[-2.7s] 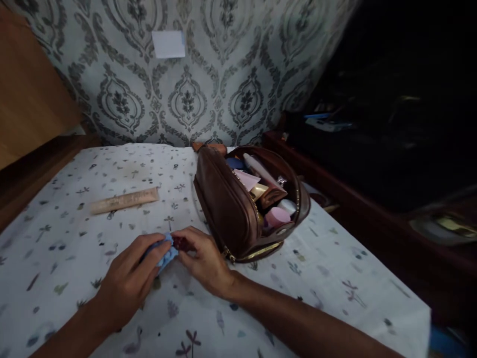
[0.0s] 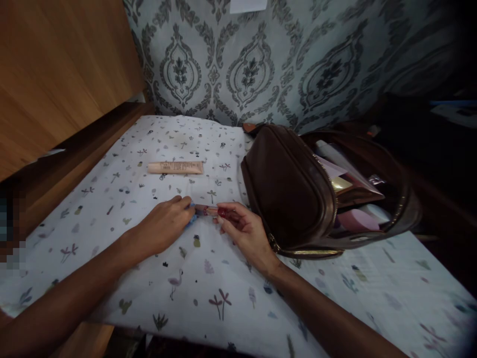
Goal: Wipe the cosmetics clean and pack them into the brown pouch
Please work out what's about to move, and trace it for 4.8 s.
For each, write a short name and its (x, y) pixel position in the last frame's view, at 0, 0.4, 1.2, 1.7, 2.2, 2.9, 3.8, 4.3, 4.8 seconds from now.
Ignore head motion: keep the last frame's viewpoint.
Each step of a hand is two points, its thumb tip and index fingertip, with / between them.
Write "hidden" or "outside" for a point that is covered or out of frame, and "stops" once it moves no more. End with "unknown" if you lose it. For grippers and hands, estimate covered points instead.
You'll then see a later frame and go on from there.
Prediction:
blue cloth: (192, 215) (191, 215) (190, 211) (206, 214) (192, 213) (183, 219) (192, 226) (194, 229) (185, 222)
red lip gloss with silver cap: (209, 211) (210, 211) (209, 213) (216, 216) (208, 214) (206, 215) (207, 219) (210, 224) (203, 226)
left hand: (182, 218)/(186, 221) (175, 212)/(191, 217) (173, 212)/(184, 216) (196, 214)/(206, 215) (178, 213)/(184, 217) (175, 217)/(180, 225) (180, 223)/(186, 233) (184, 225)/(192, 234) (182, 220)/(184, 228)
right hand: (218, 218)/(215, 207) (216, 219)/(219, 206) (212, 222)/(218, 215) (216, 225)/(215, 205) (212, 222)/(212, 212) (216, 222)/(216, 203) (212, 222)/(216, 217) (209, 229)/(209, 223) (209, 230)/(207, 225)

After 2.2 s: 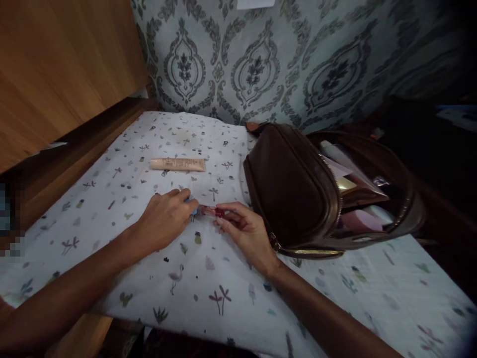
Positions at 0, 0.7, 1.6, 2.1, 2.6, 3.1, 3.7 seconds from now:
blue cloth: (194, 210) (185, 216) (194, 222) (196, 225) (188, 218) (228, 231) (321, 262)
red lip gloss with silver cap: (210, 211) (208, 212) (210, 216) (212, 221) (205, 222) (223, 228) outside
left hand: (180, 209)/(186, 214) (177, 212)/(182, 221) (183, 219)/(188, 229) (186, 221)/(194, 230) (184, 216)/(186, 224) unknown
right hand: (215, 219)/(214, 209) (218, 219)/(219, 200) (215, 218)/(218, 214) (211, 226)/(212, 220) (211, 227)/(209, 221) (226, 224)/(221, 214) unknown

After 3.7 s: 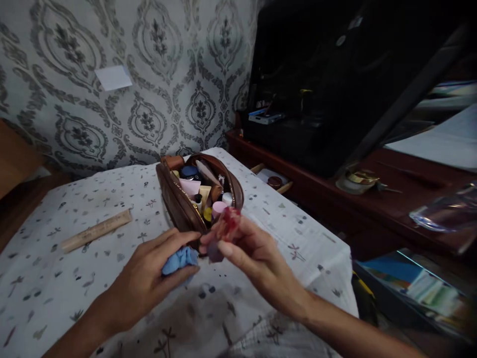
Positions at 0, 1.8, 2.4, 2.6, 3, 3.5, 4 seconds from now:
blue cloth: (180, 261) (177, 236) (186, 239) (190, 241) (187, 238) (186, 237) (188, 233)
red lip gloss with silver cap: (224, 233) (219, 180) (199, 214) (205, 196) (205, 205) (204, 217) (206, 216)
left hand: (194, 260)/(200, 238) (184, 240)/(194, 221) unknown
right hand: (217, 244)/(210, 240) (220, 169)/(215, 180) (204, 214)/(198, 210) (203, 202)/(205, 197) (203, 209)/(206, 206) (207, 218)/(207, 218) (208, 218)/(205, 216)

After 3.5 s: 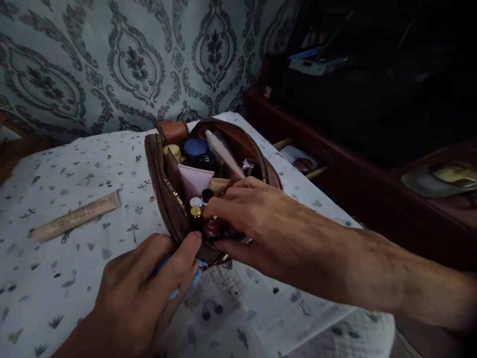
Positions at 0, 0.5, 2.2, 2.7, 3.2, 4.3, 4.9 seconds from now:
blue cloth: (183, 277) (186, 276) hidden (177, 211) (178, 213) (169, 213) (163, 214)
shiny pink tube with silver cap: (223, 154) (223, 154) hidden hidden hidden hidden (204, 115)
brown leather pouch: (209, 194) (209, 194) hidden (223, 211) (222, 211) (216, 213) (212, 212)
right hand: (218, 234)/(219, 237) (221, 236)/(217, 233) (218, 155)/(217, 156) (207, 158)/(207, 161) (200, 156)/(204, 158) (215, 167)/(209, 158) (212, 149)/(199, 130)

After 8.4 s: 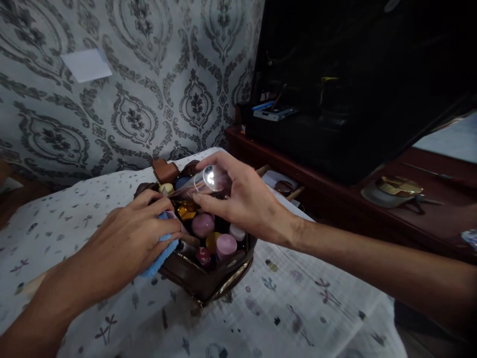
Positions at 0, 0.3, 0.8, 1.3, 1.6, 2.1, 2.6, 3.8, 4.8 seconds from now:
blue cloth: (160, 256) (161, 253) (162, 254) (161, 254) (159, 254) (158, 254) (164, 250) (165, 249) (167, 248)
shiny pink tube with silver cap: (201, 183) (198, 194) (194, 219) (195, 223) (199, 227) stops
left hand: (170, 231)/(182, 238) (172, 230)/(184, 238) (173, 228)/(177, 237) (172, 230)/(178, 238) (168, 231)/(179, 237) (177, 232)/(180, 236) (177, 230)/(183, 236) (180, 229)/(182, 217) (180, 228)/(177, 223)
right hand: (196, 194)/(196, 173) (191, 187)/(193, 159) (180, 200)/(179, 195) (181, 206)/(184, 195) (185, 202)/(184, 201) (176, 205)/(178, 200) (181, 192)/(184, 191) (195, 198)/(181, 192) (207, 200)/(196, 195)

